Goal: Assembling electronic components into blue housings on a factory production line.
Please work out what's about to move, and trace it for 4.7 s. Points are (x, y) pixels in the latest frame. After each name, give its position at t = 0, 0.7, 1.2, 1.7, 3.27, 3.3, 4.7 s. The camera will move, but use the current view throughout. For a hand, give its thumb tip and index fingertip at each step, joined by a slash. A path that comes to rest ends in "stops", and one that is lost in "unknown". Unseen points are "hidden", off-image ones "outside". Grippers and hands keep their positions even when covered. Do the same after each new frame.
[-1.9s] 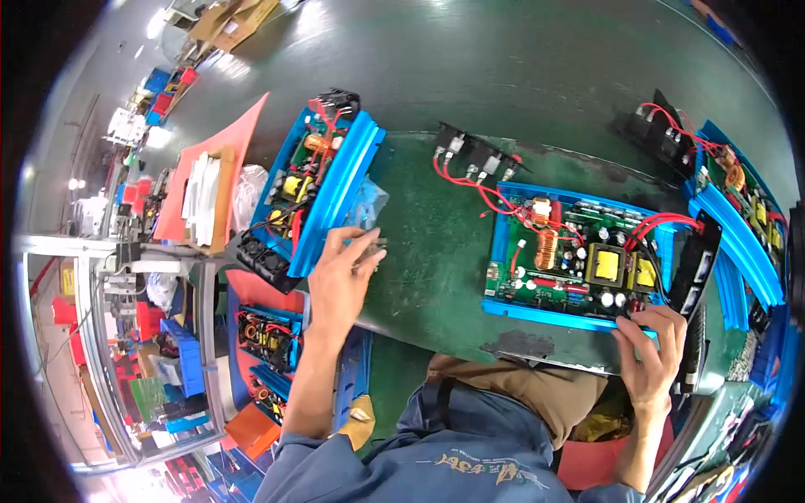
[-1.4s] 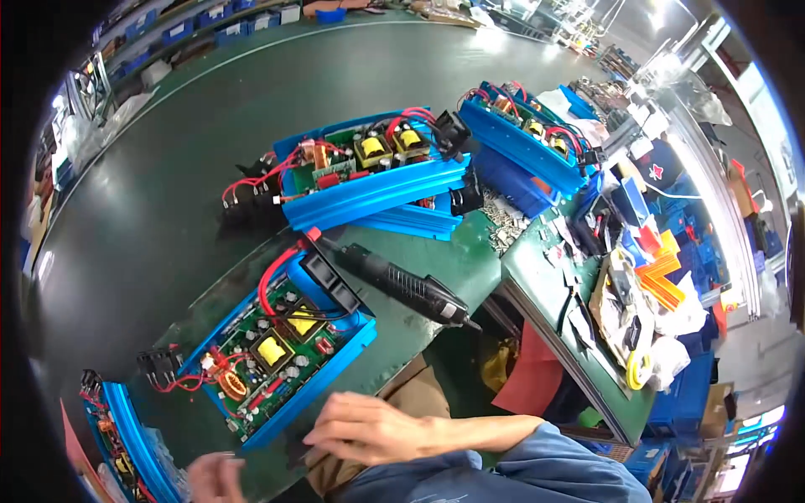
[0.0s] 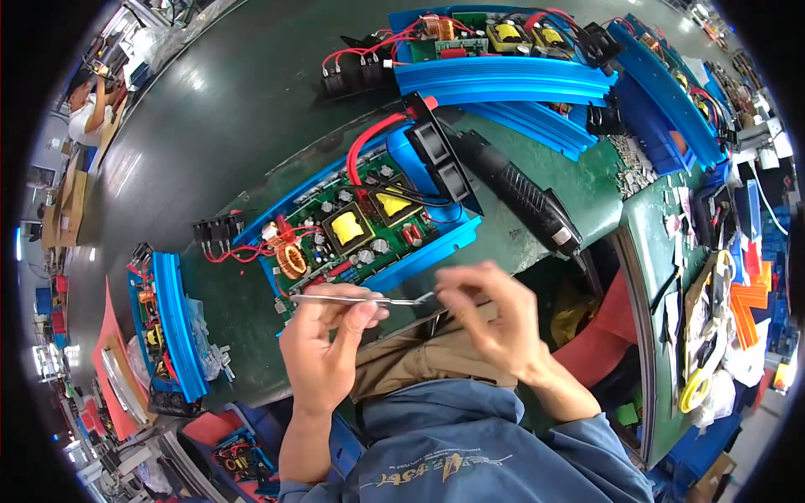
black electric screwdriver: (518, 191) (532, 282) (432, 348) (447, 349) (457, 357) stops
metal tweezers: (356, 299) (316, 263) (309, 268) (318, 277) (350, 296) (351, 296) (400, 324)
left hand: (357, 304)/(352, 292) (325, 259)/(317, 248) (323, 262)/(311, 248) (330, 274)/(322, 264) (364, 288)/(354, 278) (365, 287)/(354, 277) (378, 301)/(382, 269)
right hand: (456, 289)/(453, 269) (511, 331)/(524, 307) (438, 396)/(446, 353) (480, 353)/(442, 385) (499, 357)/(446, 387) (500, 356)/(447, 387) (495, 366)/(454, 385)

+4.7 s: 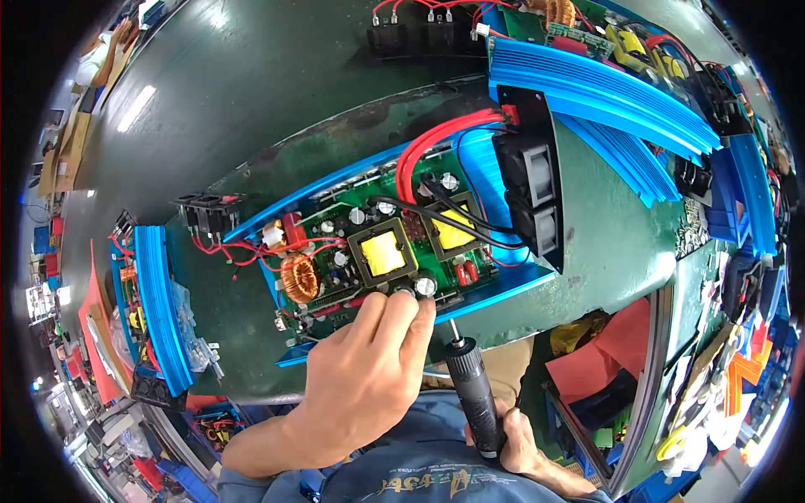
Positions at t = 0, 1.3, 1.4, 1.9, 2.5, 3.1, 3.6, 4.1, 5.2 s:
black electric screwdriver: (474, 396) (483, 368) (454, 377) (428, 379) (426, 377) (438, 384) (456, 389) (450, 386) (459, 391)
metal tweezers: (431, 373) (212, 330) hidden hidden hidden hidden hidden hidden (251, 355)
left hand: (407, 337)/(421, 304) (215, 342)/(209, 337) (201, 342)/(198, 336) (307, 289)/(307, 267) (351, 289)/(352, 273) (371, 303)/(371, 295) (380, 310)/(376, 296) (379, 311)/(382, 299) (378, 336)/(387, 306)
right hand: (514, 412)/(463, 413) (504, 392)/(478, 392) (488, 404)/(462, 395) (462, 411)/(446, 386) (464, 407)/(438, 383) (483, 402)/(443, 410) (498, 397)/(445, 404) (484, 410)/(449, 395) (498, 402)/(452, 403)

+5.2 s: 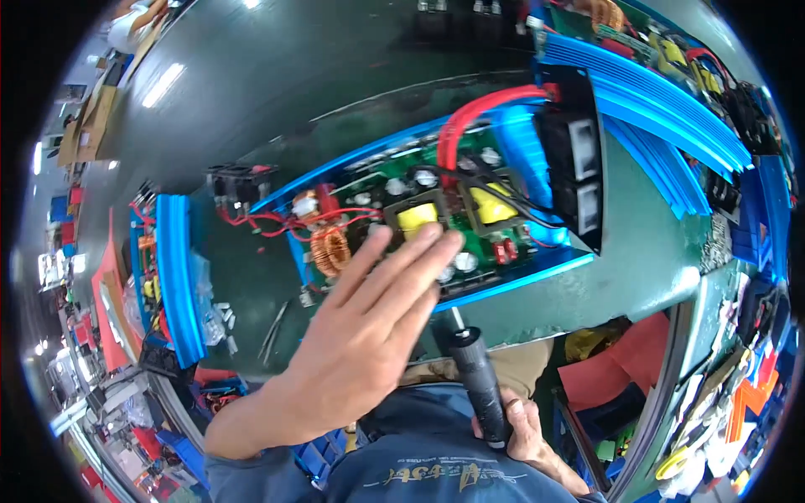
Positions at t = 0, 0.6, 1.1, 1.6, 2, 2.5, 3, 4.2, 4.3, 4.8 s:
black electric screwdriver: (479, 387) (527, 373) (480, 380) (438, 378) (433, 375) (438, 393) (451, 396) (464, 379) (448, 386) (418, 380)
left hand: (410, 323)/(424, 293) (298, 343)/(283, 328) (219, 333)/(216, 329) (254, 274)/(251, 249) (343, 284)/(342, 263) (365, 277)/(368, 267) (380, 305)/(386, 292) (223, 334)/(219, 331) (214, 335)/(212, 333) (313, 290)/(311, 257)
right hand: (518, 403)/(470, 399) (550, 395)/(510, 373) (508, 411)/(476, 398) (465, 413)/(459, 383) (458, 412)/(455, 381) (485, 405)/(436, 417) (493, 412)/(437, 404) (498, 409)/(467, 397) (485, 410)/(458, 393) (452, 411)/(436, 392)

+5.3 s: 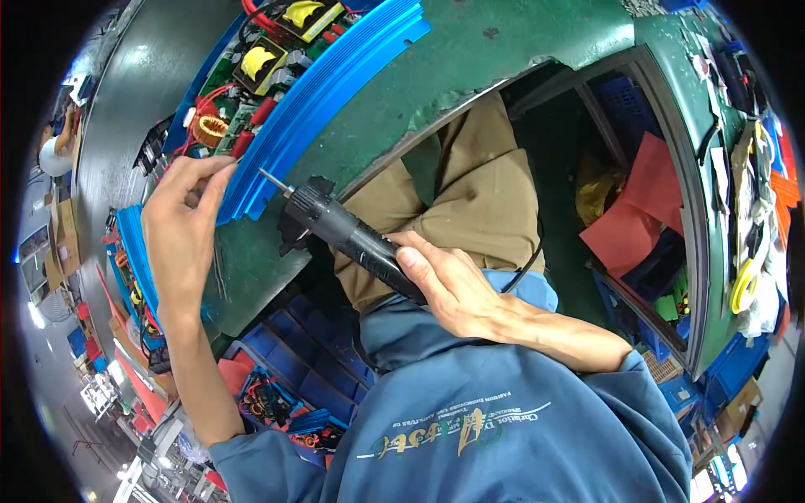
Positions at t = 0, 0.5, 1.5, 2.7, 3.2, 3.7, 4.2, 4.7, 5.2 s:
blue inverter housing with circuit board: (283, 88) (283, 88) (283, 88) (187, 80) (116, 88) (80, 129) stops
blue inverter housing with circuit board: (136, 283) (136, 283) (136, 283) (136, 283) (136, 283) (136, 283) (127, 290) (206, 165) (276, 126)
black electric screwdriver: (356, 240) (357, 252) (343, 239) (417, 214) (398, 233) (406, 155) outside stops
left hand: (224, 170)/(222, 160) (238, 179)/(239, 171) (254, 226)/(252, 178) (215, 152)/(195, 150) (141, 104)/(124, 102) (125, 286)/(135, 293) (121, 293)/(129, 300) (160, 164)/(166, 154) (204, 138)/(211, 123)
right hand: (399, 252)/(383, 250) (416, 243)/(397, 293) (430, 254)/(417, 283) (504, 228)/(474, 238) (480, 235)/(470, 235) (498, 179)/(486, 170) (502, 166)/(505, 163) (511, 144)/(504, 120) (555, 131)/(555, 107)

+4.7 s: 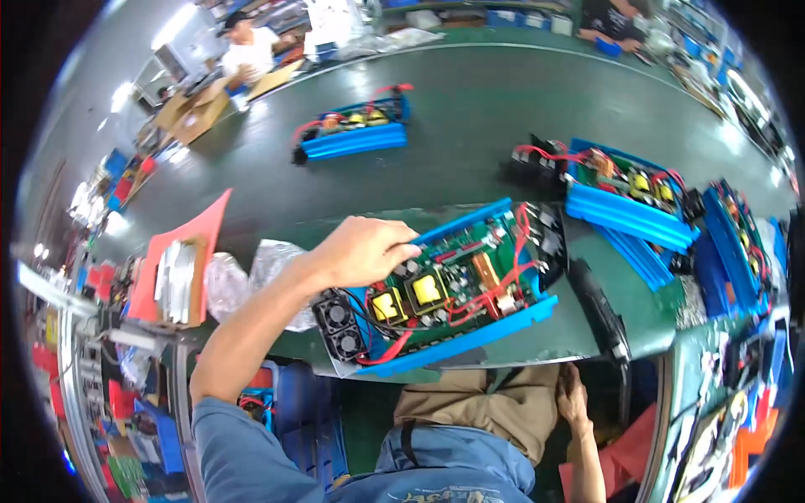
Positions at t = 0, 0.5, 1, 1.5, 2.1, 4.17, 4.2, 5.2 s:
blue inverter housing with circuit board: (438, 292) (478, 309) (474, 287) (470, 290) (476, 284) stops
black electric screwdriver: (600, 312) (600, 312) (625, 289) (634, 299) stops
metal tweezers: hidden hidden hidden hidden hidden (293, 336) (295, 333) (452, 317)
left hand: (407, 253)/(407, 246) (441, 272)/(444, 261) (433, 245)/(437, 235) (426, 249)/(435, 235) (320, 314)/(317, 299) (307, 328)/(312, 325) (309, 327)/(313, 323) (453, 325)/(449, 312)
right hand: (558, 382)/(563, 364) (592, 389)/(600, 377) (637, 326)/(657, 304) (568, 337)/(580, 309) (516, 349)/(510, 321) (329, 326)/(327, 311) (339, 328)/(338, 315) (537, 335)/(538, 320)

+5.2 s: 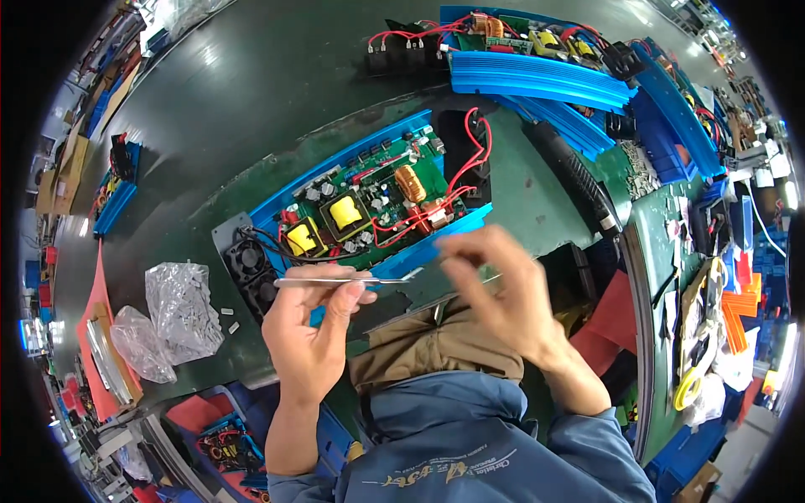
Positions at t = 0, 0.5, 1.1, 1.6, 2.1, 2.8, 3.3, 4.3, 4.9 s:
blue inverter housing with circuit board: (358, 211) (358, 211) (358, 211) (358, 211) (358, 211) (358, 211) (358, 211) (358, 211) (385, 212)
black electric screwdriver: (572, 176) (570, 190) (432, 340) (425, 342) (441, 354) (456, 365) (438, 370) (442, 361) (444, 358)
metal tweezers: (340, 280) (326, 276) (325, 259) (323, 261) (346, 275) (358, 282) hidden hidden (398, 128)
small metal clip: (413, 273) (380, 256) hidden hidden hidden hidden hidden hidden hidden
left hand: (347, 288)/(336, 272) (330, 276)/(324, 269) (334, 257)/(326, 242) (337, 257)/(326, 239) (357, 271)/(349, 261) (362, 278)/(358, 268) (322, 257)/(320, 248) (359, 264)/(360, 239) (425, 137)/(437, 122)
right hand: (465, 258)/(459, 239) (575, 231)/(593, 197) (447, 390)/(457, 352) (437, 390)/(447, 349) (484, 353)/(441, 378) (496, 358)/(438, 396) (457, 402)/(437, 400) (462, 397)/(452, 390) (467, 391)/(455, 379)

